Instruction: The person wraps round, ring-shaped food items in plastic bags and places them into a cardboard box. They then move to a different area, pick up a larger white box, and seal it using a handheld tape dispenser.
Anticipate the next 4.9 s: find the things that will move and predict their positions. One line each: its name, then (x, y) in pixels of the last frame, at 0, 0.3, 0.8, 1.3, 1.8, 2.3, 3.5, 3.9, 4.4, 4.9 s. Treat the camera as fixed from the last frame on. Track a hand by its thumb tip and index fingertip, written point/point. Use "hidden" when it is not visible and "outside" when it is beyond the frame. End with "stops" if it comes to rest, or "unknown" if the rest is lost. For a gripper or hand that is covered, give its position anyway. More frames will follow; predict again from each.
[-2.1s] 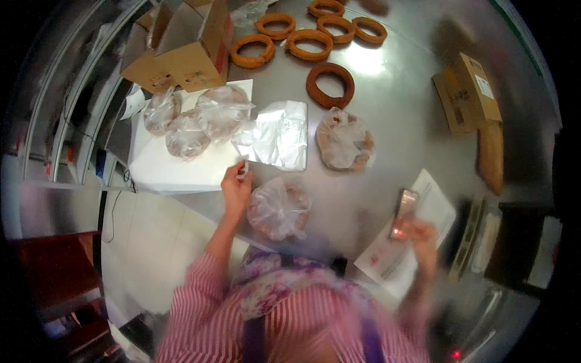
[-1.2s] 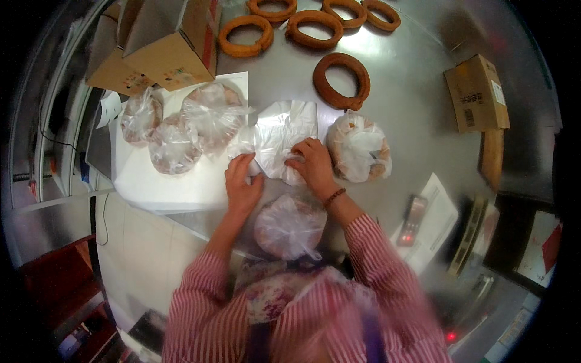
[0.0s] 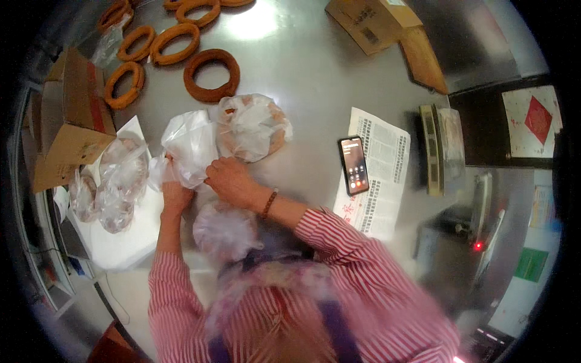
stack of thin plastic bags: (188, 147) (188, 143) (189, 142) (183, 136) (181, 145) stops
clear plastic bag: hidden hidden (199, 154) (223, 176) (241, 199) (222, 207) (237, 232) (219, 219) (263, 217) (260, 219)
bagged ring-shaped food: (225, 231) (225, 231) (225, 231) (225, 231) (228, 227) (173, 234) (153, 227) stops
left hand: (197, 173)/(177, 153) (200, 175)/(187, 157) (186, 180)/(172, 157) (180, 164)/(170, 146) (213, 223)/(196, 215) (163, 233)/(162, 226) (231, 235)/(230, 229) (207, 205)/(207, 203) (257, 218)/(262, 217) (215, 239)/(215, 232)
right hand: (209, 184)/(215, 178) (208, 183)/(215, 178) (212, 181)/(219, 178) (230, 199)/(236, 198) (271, 197)/(276, 201) (249, 211)/(249, 211) (273, 262)/(276, 222) (268, 236)/(270, 231) (264, 229)/(275, 223) (302, 170)/(305, 178)

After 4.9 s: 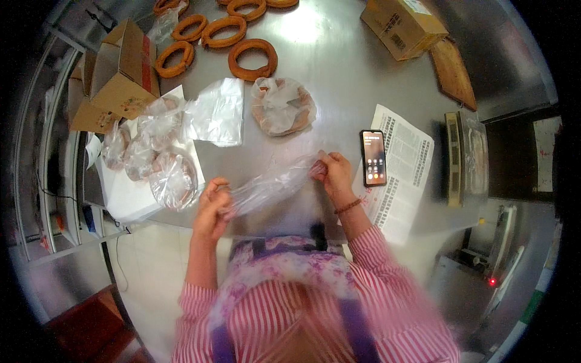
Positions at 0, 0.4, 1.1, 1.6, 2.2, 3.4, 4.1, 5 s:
clear plastic bag: (272, 186) (270, 192) (257, 184) (288, 164) (279, 178) (280, 184) (277, 188) (279, 199)
ring-shaped food wrapped in white plastic: (283, 106) (283, 106) (286, 108) (271, 167) (279, 178) (280, 185) (277, 190) (278, 200)
left hand: (226, 193)/(228, 189) (233, 193)/(228, 189) (240, 186)/(236, 196) (274, 179)/(273, 178) (253, 195)/(254, 180) (283, 194)/(280, 198) (281, 179)/(279, 183) (263, 217)/(259, 213)
right hand: (320, 150)/(323, 159) (298, 162)/(303, 168) (294, 141)/(291, 124) (285, 205)/(284, 193) (284, 214)/(279, 197) (274, 212)/(275, 205) (283, 215)/(279, 209) (302, 201)/(293, 195)

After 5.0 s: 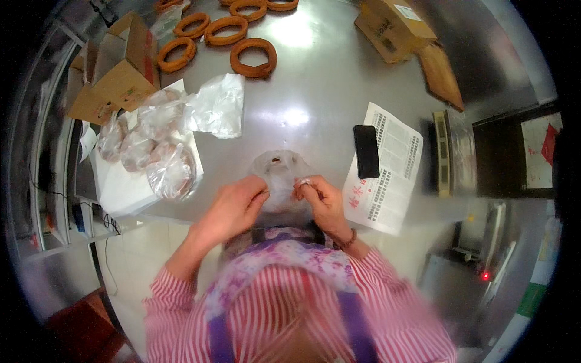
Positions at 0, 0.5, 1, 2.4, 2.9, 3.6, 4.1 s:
left hand: (268, 200)/(263, 196) (284, 196)/(286, 186) (280, 197)/(281, 189) (269, 172)/(270, 188) (295, 199)/(294, 196) (274, 170)/(276, 181) (304, 171)/(308, 166)
right hand: (303, 186)/(295, 181) (282, 196)/(280, 200) (292, 193)/(285, 197) (304, 175)/(306, 193) (290, 186)/(295, 196) (293, 187)/(291, 192) (290, 191)/(288, 193)

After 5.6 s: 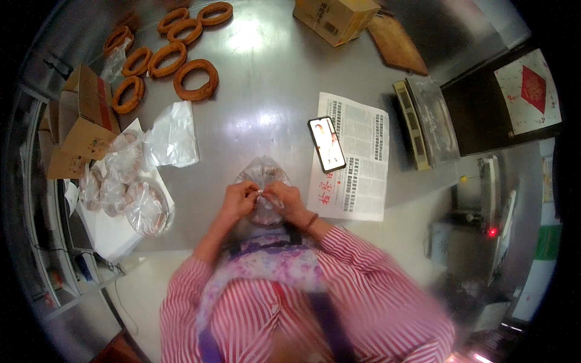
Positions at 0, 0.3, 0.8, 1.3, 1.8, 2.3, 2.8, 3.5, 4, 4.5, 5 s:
black smartphone: (327, 144) (327, 144) (340, 121) (347, 78) stops
clear plastic bag: (263, 186) (264, 172) (256, 78) stops
ring-shaped food wrapped in white plastic: (263, 188) (264, 172) (256, 78) stops
bagged ring-shaped food: (147, 208) (147, 208) (147, 208) (147, 208) (147, 208) (147, 208) (147, 208) (147, 208) (147, 208) (147, 208) (162, 208)
bagged ring-shaped food: (126, 156) (126, 156) (126, 156) (126, 156) (126, 156) (129, 153) (130, 158) (365, 163) (164, 172) (174, 181) (172, 185)
open foam-lined cardboard box: (88, 113) (88, 113) (88, 113) (88, 113) (88, 113) (91, 106) (76, 104) (200, 159) (197, 163) (193, 173) (188, 176)
left hand: (256, 191)/(256, 190) (245, 172)/(245, 171) (249, 95)/(242, 81) (184, 216)/(177, 207) (92, 221)/(80, 217) (82, 148)/(78, 142) (69, 138)/(64, 134) (273, 226)/(268, 216) (155, 215)/(161, 192) (172, 233)/(169, 226) (147, 221)/(141, 226)
right hand: (267, 197)/(267, 192) (292, 184)/(301, 166) (335, 126)/(347, 116) (339, 88)/(356, 77) (182, 172)/(174, 155) (131, 180)/(126, 160) (136, 172)/(137, 158) (380, 171)/(375, 154) (176, 203)/(181, 163) (181, 200)/(181, 180) (180, 204)/(183, 174)

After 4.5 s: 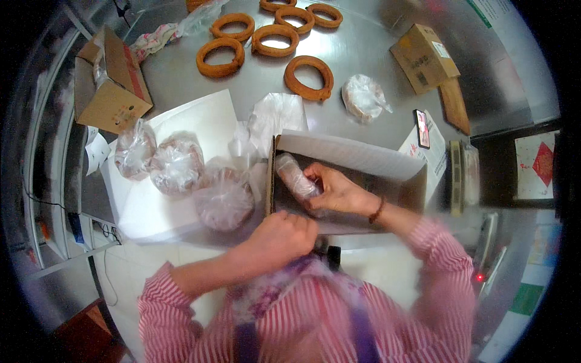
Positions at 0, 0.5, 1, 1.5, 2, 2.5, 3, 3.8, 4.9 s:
bagged ring-shaped food: (223, 197) (225, 196) (212, 204) (311, 159) (340, 185) (323, 182) (329, 190) (329, 190) (346, 186)
bagged ring-shaped food: (299, 181) (298, 185) (302, 199) (295, 182) (291, 172) (299, 191) (299, 191) (299, 191) (317, 190)
bagged ring-shaped food: (177, 165) (177, 165) (177, 165) (177, 165) (177, 165) (177, 165) (178, 154) (413, 174) (389, 188)
left hand: (302, 239)/(304, 233) (210, 209)/(196, 212) (197, 221)/(194, 216) (225, 172)/(242, 157) (310, 216)/(321, 200) (199, 188)/(194, 166) (184, 185)/(198, 160) (385, 208)/(406, 130) (272, 180)/(275, 154)
right hand: (307, 205)/(303, 182) (313, 210)/(309, 176) (318, 219)/(305, 185) (362, 238)/(376, 197) (358, 210)/(364, 186) (344, 208)/(344, 184) (359, 202)/(357, 184) (419, 206)/(435, 175) (419, 196)/(421, 191)

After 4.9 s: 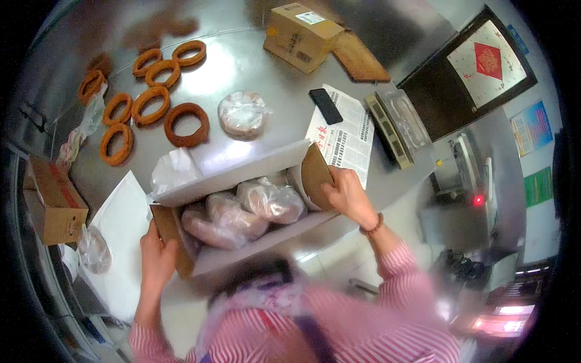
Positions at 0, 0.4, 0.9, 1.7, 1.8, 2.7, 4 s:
bagged ring-shaped food: (236, 215) (283, 197) (277, 185) (277, 185) (277, 185) (276, 179) hidden
bagged ring-shaped food: (211, 231) (262, 212) (255, 202) (255, 202) (255, 202) (260, 204) hidden
bagged ring-shaped food: (271, 200) (317, 180) (313, 171) (313, 171) (313, 171) (300, 158) hidden
open foam-lined cardboard box: (243, 207) (286, 188) (278, 192) (233, 186) (233, 186) (264, 156) (288, 163)
white foam sheets: (118, 245) (118, 245) (118, 245) (118, 245) (118, 245) (118, 245) (121, 264)
left hand: (170, 240)/(165, 217) (217, 221)/(212, 199) (208, 230)/(190, 202) (169, 245)/(150, 237) (173, 255)/(154, 247) (233, 242)/(228, 227) (120, 267)/(111, 262)
right hand: (326, 184)/(327, 177) (357, 160)/(358, 157) (432, 267)/(403, 281) (328, 134)/(344, 118) (328, 132)/(343, 116) (340, 156)/(339, 150) (187, 267)/(178, 259)

